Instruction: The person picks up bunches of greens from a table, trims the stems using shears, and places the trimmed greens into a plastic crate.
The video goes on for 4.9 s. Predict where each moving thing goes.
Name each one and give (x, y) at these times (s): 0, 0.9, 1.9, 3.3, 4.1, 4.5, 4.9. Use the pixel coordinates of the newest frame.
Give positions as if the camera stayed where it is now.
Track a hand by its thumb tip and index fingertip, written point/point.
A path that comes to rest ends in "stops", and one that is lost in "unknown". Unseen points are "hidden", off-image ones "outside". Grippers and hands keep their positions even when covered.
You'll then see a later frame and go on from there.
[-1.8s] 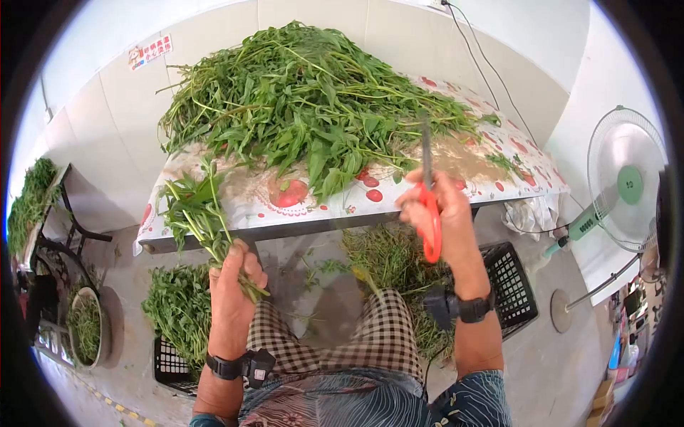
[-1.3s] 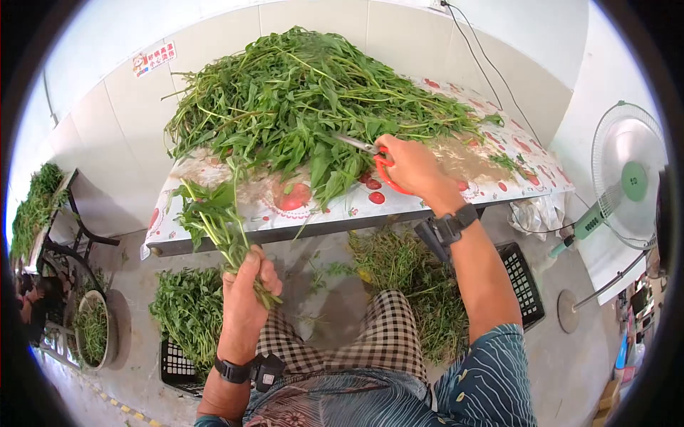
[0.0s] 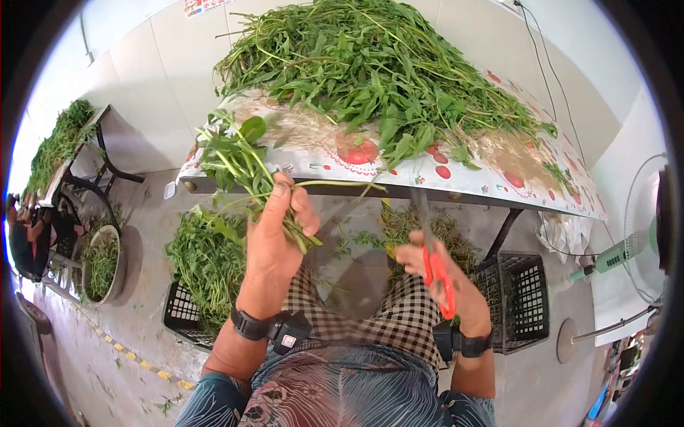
red-handled shears: (432, 256) (399, 269) (481, 144) (463, 116) (464, 122) (463, 127) (440, 132)
bunch of leafy green stems: (252, 179) (271, 183) (280, 182) (278, 178) (267, 176) (275, 179) (269, 176)
long branching leafy stem: hidden hidden (431, 135) (446, 132) (445, 147) (438, 147) (429, 151)
left hand: (278, 184)/(287, 180) (309, 206)/(314, 201) (315, 206)/(327, 209) (315, 205)/(324, 208) (302, 206)/(311, 209) (315, 208)/(324, 211) (306, 207)/(313, 211)
right hand: (431, 278)/(416, 235) (393, 272)/(385, 243) (475, 148)/(481, 134) (451, 124)/(463, 114) (453, 136)/(456, 116) (454, 136)/(462, 121) (436, 135)/(435, 118)

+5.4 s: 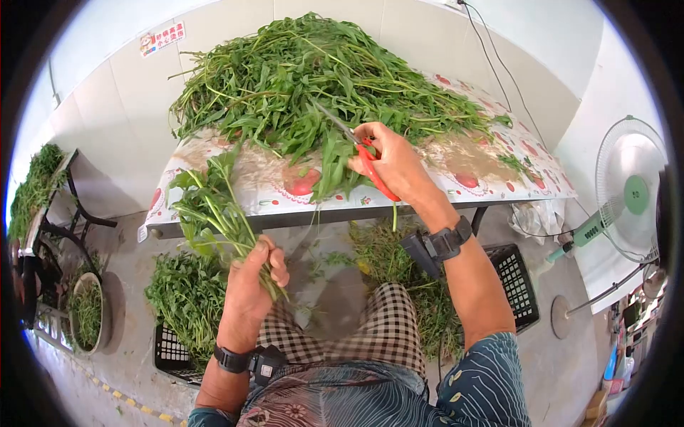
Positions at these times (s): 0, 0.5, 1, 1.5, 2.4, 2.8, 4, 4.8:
red-handled shears: (362, 148) (403, 158) (381, 153) (365, 148) (448, 132) (382, 136) (349, 138) (378, 142)
long branching leafy stem: (353, 171) (393, 170) (372, 170) (357, 174) (399, 156) (368, 165) (343, 169) (358, 174)
right hand: (353, 162)/(357, 141) (406, 164)/(403, 151) (383, 159)/(381, 141) (361, 159)/(367, 139) (431, 139)/(434, 125) (379, 140)/(381, 124) (359, 146)/(350, 127) (383, 149)/(378, 133)

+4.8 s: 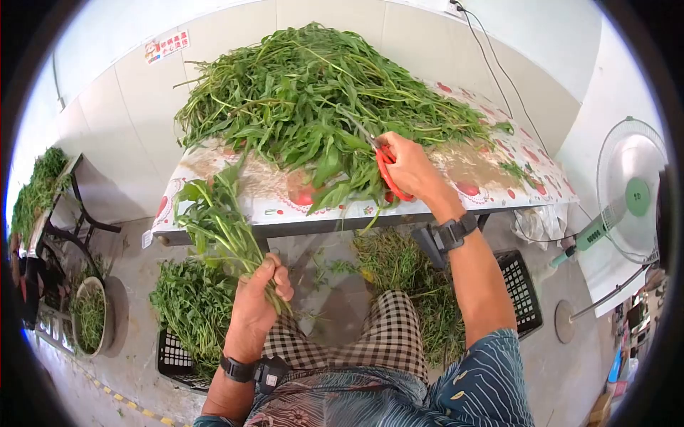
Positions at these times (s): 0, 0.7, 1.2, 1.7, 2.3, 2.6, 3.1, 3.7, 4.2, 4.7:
red-handled shears: (381, 153) (401, 164) (423, 195) (426, 229) (411, 300) (415, 289) (449, 200) (427, 235) (387, 221) (359, 181)
bunch of leafy green stems: (228, 230) (230, 232) (234, 232) (233, 232) (232, 231) (231, 232) (237, 233) (246, 244) (289, 216) (245, 224)
long branching leafy stem: (361, 184) (381, 189) (395, 216) (391, 240) (368, 274) (365, 274) (360, 257) (360, 257) (351, 240) (305, 246)
left hand: (268, 262)/(275, 263) (269, 261)/(277, 261) (276, 259)/(281, 260) (274, 259)/(280, 262) (274, 259)/(281, 261) (272, 259)/(281, 261) (279, 257)/(286, 260) (284, 261)/(294, 263) (337, 248)/(345, 241) (279, 262)/(295, 259)
right hand: (385, 160)/(380, 144) (395, 171)/(395, 154) (412, 199)/(412, 179) (409, 233)/(412, 205) (392, 300)/(390, 274) (391, 293)/(393, 267) (428, 199)/(433, 186) (408, 235)/(416, 227) (370, 227)/(374, 211) (352, 192)/(359, 170)

